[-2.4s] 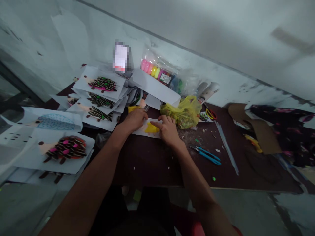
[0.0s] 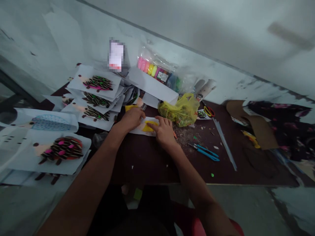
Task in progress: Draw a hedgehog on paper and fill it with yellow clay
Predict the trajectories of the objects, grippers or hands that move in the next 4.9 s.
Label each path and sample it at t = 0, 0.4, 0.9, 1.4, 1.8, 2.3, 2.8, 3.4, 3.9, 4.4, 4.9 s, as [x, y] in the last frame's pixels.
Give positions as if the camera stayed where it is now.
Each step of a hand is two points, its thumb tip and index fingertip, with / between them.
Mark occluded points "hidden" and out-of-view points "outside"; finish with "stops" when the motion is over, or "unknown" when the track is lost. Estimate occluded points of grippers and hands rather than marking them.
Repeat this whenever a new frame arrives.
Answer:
white paper with yellow clay hedgehog: [146, 127] [146, 127] [146, 127] [146, 127] [146, 127] [147, 126] [145, 130] [150, 126] [150, 125] [150, 127] [153, 130]
left hand: [140, 116]/[145, 119] [139, 117]/[145, 118] [139, 116]/[144, 118] [139, 116]/[144, 118] [140, 116]/[144, 117] [141, 116]/[145, 117] [141, 117]/[146, 117] [145, 116]/[148, 117] [145, 115]/[149, 116] [146, 115]/[151, 117] [141, 110]/[148, 110]
right hand: [154, 128]/[147, 122] [160, 128]/[152, 122] [159, 132]/[152, 125] [158, 132]/[151, 127] [163, 126]/[159, 122] [160, 131]/[153, 127] [159, 125]/[160, 114] [157, 123]/[156, 122] [157, 120]/[155, 124] [162, 119]/[163, 126] [169, 122]/[165, 118]

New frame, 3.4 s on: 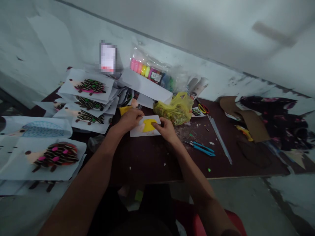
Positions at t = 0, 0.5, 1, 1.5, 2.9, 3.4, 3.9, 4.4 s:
left hand: [140, 116]/[144, 118] [140, 115]/[145, 117] [141, 116]/[146, 117] [136, 111]/[143, 110] [141, 116]/[147, 115] [144, 119]/[151, 120] stops
right hand: [152, 123]/[152, 122] [153, 120]/[151, 124] [157, 118]/[159, 125] [165, 121]/[161, 118] [163, 124]/[159, 122] [170, 113]/[168, 108] [166, 119]/[166, 117] [163, 112]/[161, 113]

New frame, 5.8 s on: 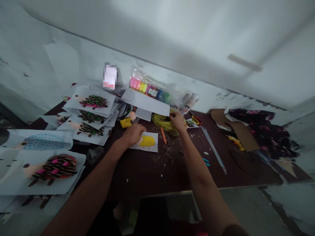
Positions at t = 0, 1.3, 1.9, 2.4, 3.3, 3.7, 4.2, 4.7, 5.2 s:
small dark twig: hidden hidden hidden hidden [151, 127] [146, 128] [147, 128] [147, 130] [147, 137]
right hand: [170, 116]/[168, 115] [160, 124]/[155, 121] [165, 126]/[163, 127] [160, 126]/[157, 127] [155, 128]/[153, 129] [158, 128]/[156, 129] [160, 126]/[158, 125] [151, 131]/[149, 131] [150, 136]/[148, 137]

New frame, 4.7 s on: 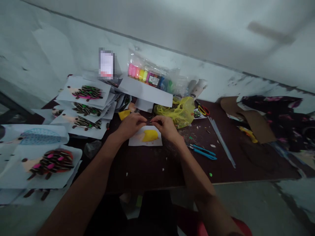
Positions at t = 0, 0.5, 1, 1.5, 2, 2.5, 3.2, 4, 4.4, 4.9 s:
small dark twig: [149, 123] [148, 129] [147, 129] [146, 130] hidden hidden [146, 130] [146, 130] hidden hidden
left hand: [145, 123]/[147, 122] [139, 125]/[143, 126] [141, 124]/[145, 127] [142, 124]/[145, 126] [141, 123]/[145, 126] [142, 124]/[145, 126] [141, 124]/[145, 126] [141, 125]/[146, 126] [142, 128]/[145, 129] [142, 128]/[145, 130]
right hand: [153, 123]/[151, 124] [152, 129]/[150, 130] [150, 129]/[147, 130] [148, 129]/[144, 131] [148, 129]/[143, 132] [147, 129]/[143, 132] [154, 125]/[149, 125] [152, 115]/[150, 115] [151, 129]/[147, 130] [148, 130]/[144, 131]

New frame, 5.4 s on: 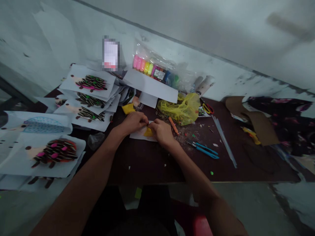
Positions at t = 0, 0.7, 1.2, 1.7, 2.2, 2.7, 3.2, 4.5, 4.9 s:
right hand: [151, 126]/[148, 128] [156, 124]/[151, 124] [151, 124]/[148, 124] [150, 124]/[147, 125] [151, 124]/[147, 125] [149, 127]/[148, 127] [148, 125]/[148, 127] [159, 116]/[163, 107] [159, 117]/[161, 109]

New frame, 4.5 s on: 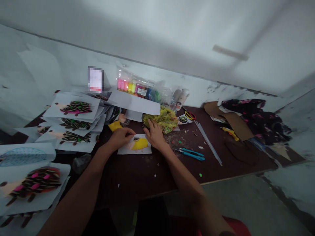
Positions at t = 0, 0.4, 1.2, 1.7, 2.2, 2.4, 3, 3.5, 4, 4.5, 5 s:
right hand: [145, 128]/[147, 119] [145, 129]/[146, 121] [137, 137]/[136, 138] [135, 139]/[135, 139] [134, 138]/[135, 139] [134, 138]/[135, 139] [137, 136]/[135, 138] [136, 137]/[135, 139] [134, 138]/[134, 140] [137, 135]/[136, 137] [145, 129]/[144, 130]

